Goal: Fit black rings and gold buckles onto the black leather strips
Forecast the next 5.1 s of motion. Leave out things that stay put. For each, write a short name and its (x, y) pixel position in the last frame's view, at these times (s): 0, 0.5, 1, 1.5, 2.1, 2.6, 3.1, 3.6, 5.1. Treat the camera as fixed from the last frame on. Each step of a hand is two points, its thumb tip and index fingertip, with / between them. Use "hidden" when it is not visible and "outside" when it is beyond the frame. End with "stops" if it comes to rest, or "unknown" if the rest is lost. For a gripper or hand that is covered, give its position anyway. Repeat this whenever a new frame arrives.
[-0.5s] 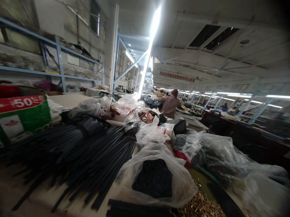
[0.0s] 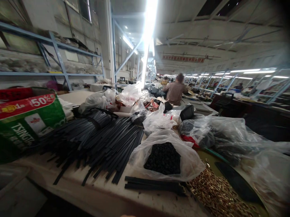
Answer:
black leather strip: hidden outside (168, 173) hidden hidden hidden hidden hidden hidden
black leather strip: hidden hidden hidden hidden (137, 149) (145, 186) (140, 185) (136, 202) (150, 183)
right hand: (173, 185)/(152, 191) outside (179, 179)/(177, 182) unknown

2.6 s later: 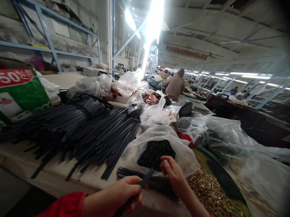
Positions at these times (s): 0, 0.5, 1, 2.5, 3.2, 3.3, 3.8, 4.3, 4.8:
black leather strip: (138, 188) (132, 186) (127, 207) (143, 183) (143, 199) (144, 200) (148, 201) (148, 199) (152, 196)
small black ring: hidden hidden hidden (148, 180) (148, 197) (148, 198) hidden hidden hidden
left hand: (145, 190)/(147, 189) (144, 175)/(148, 172) (140, 190)/(146, 184) (144, 183)/(145, 192) (142, 198)/(139, 211) (143, 199)/(139, 212) (148, 205)/(144, 216) (149, 206)/(141, 213) (152, 200)/(148, 210)
right hand: (164, 161)/(160, 159) (167, 150)/(168, 150) (169, 156)/(168, 153) (152, 179)/(153, 180) (150, 196)/(152, 199) (150, 196)/(151, 195) (155, 197)/(154, 195) (182, 189)/(179, 186) (192, 172)/(191, 169)

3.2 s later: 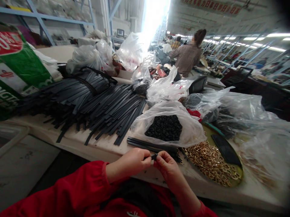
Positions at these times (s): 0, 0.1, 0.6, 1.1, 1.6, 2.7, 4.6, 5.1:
black leather strip: (151, 159) (151, 159) (155, 160) (156, 158) (159, 157) (157, 156) (151, 152) (152, 151)
left hand: (151, 158)/(148, 166) (151, 159)/(147, 167) (155, 163)/(152, 170) (157, 163)/(150, 167) (159, 159)/(156, 166) (155, 159)/(153, 166) (142, 153)/(144, 154) unknown
right hand: (158, 156)/(159, 159) (157, 157)/(157, 157) (162, 158)/(161, 157) (186, 153)/(183, 152) (196, 142)/(195, 140) (164, 154)/(164, 148) unknown

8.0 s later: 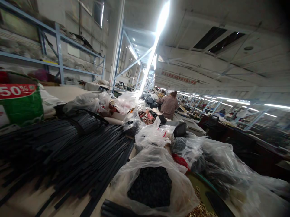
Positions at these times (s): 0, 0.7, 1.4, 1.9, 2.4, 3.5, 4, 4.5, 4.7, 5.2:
black leather strip: hidden hidden outside (129, 214) (153, 197) hidden hidden outside outside outside

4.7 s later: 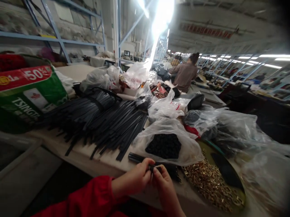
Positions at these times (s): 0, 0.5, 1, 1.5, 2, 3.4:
black leather strip: (154, 167) (148, 174) (149, 174) (150, 182) (154, 187) (156, 185)
gold buckle: (152, 171) (152, 178) (154, 176) hidden hidden hidden
small black ring: hidden hidden (152, 176) (153, 184) (149, 188) (161, 187)
left hand: (149, 172)/(154, 164) (151, 175)/(150, 165) (153, 177)/(153, 176) (155, 186)/(155, 183) (149, 194)/(154, 184) (153, 187)/(151, 186)
right hand: (154, 169)/(154, 173) (152, 176)/(150, 175) (156, 171)/(159, 173) (155, 180)/(157, 183) (152, 187)/(154, 190) (166, 184)/(163, 177)

